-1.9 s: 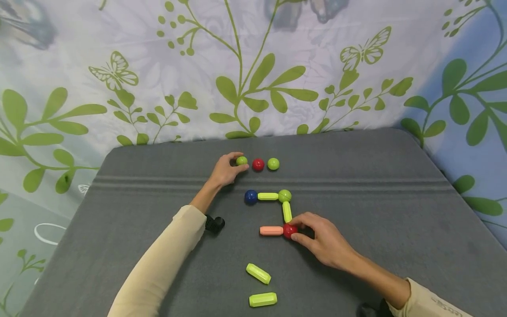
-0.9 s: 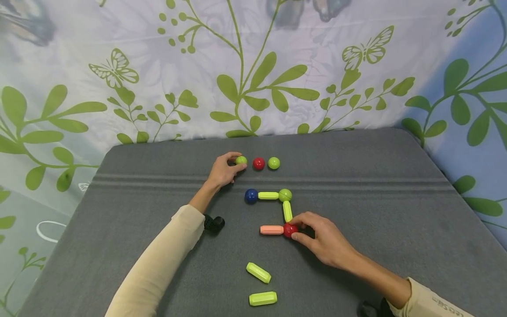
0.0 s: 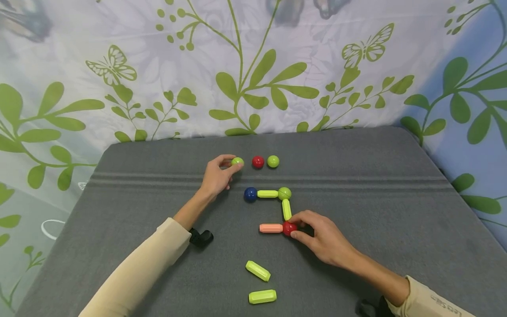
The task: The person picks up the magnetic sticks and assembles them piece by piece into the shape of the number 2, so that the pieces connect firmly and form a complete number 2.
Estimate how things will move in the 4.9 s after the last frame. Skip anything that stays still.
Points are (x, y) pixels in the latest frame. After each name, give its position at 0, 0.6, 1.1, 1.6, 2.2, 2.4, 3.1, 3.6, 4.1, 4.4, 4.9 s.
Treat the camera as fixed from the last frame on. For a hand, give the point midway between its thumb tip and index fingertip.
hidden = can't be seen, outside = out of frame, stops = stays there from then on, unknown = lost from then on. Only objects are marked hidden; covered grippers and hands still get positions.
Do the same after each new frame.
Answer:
green magnetic ball: (238, 163) (234, 189) (244, 217) (250, 228) stops
lime green magnetic stick: (258, 271) (258, 271) (258, 271) (258, 271) (258, 271) (258, 271) (258, 271) (258, 271) (258, 270) (257, 271) (241, 256)
left hand: (243, 161) (239, 188) (249, 218) (256, 229) (258, 229) (257, 229) (256, 228) (264, 249) (268, 269) (266, 270) (250, 254)

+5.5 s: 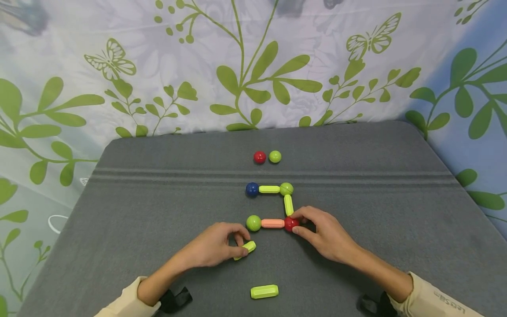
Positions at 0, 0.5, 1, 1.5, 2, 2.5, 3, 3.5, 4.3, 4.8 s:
lime green magnetic stick: (245, 251) (246, 242) (246, 241) (247, 242) (253, 243) stops
left hand: (252, 248) (251, 232) (250, 229) (252, 230) (257, 230) (258, 230) (257, 230) (256, 231) (252, 197) (258, 158)

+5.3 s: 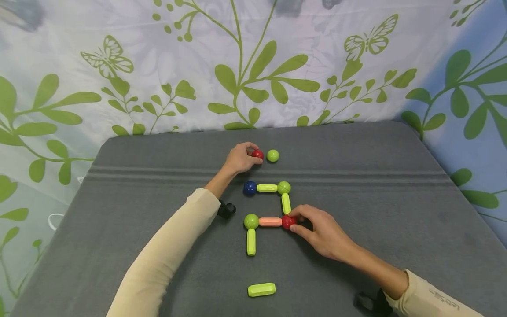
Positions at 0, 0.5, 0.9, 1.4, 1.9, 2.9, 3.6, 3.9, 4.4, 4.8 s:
red magnetic ball: (257, 156) (257, 155) (257, 155) (257, 157) (254, 168) (254, 222) (253, 251) (253, 261) stops
left hand: (264, 154) (263, 154) (263, 155) (262, 155) (260, 168) (260, 221) (259, 253) (259, 264) stops

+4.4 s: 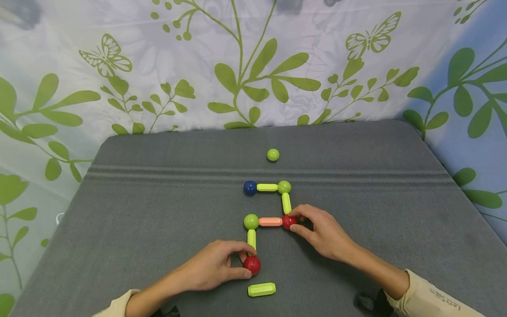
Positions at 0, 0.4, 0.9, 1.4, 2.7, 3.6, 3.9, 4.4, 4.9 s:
lime green magnetic stick: (261, 290) (261, 290) (261, 290) (261, 290) (261, 290) (263, 291) (264, 291) (274, 275) (274, 266)
right hand: (293, 225) (293, 224) (293, 224) (294, 227) (294, 242) (271, 287) (272, 285) (281, 272) (282, 263)

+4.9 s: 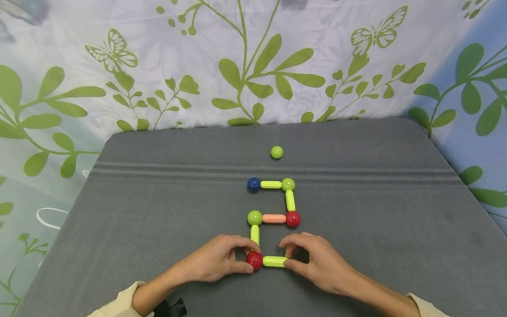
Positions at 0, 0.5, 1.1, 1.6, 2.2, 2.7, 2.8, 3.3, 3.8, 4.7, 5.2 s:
green magnetic ball: (276, 152) (276, 152) (276, 152) (276, 152) (276, 152) (275, 152) (275, 152) (275, 152) (274, 158) (279, 219) (291, 242)
right hand: (284, 259) (283, 257) (283, 252) (289, 195) (285, 153) (279, 151) (279, 151) (279, 151) (279, 157) (283, 221) (294, 245)

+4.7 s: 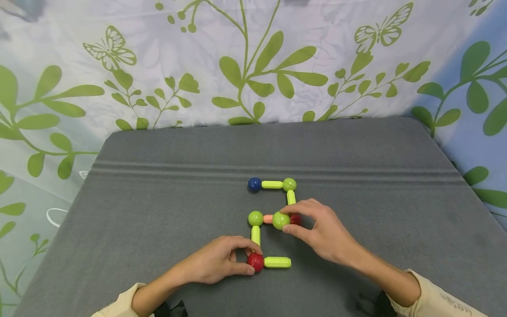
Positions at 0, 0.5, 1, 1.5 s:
green magnetic ball: (281, 220) (293, 244) (299, 255) (300, 263)
right hand: (285, 223) (296, 247) (301, 258) (303, 266)

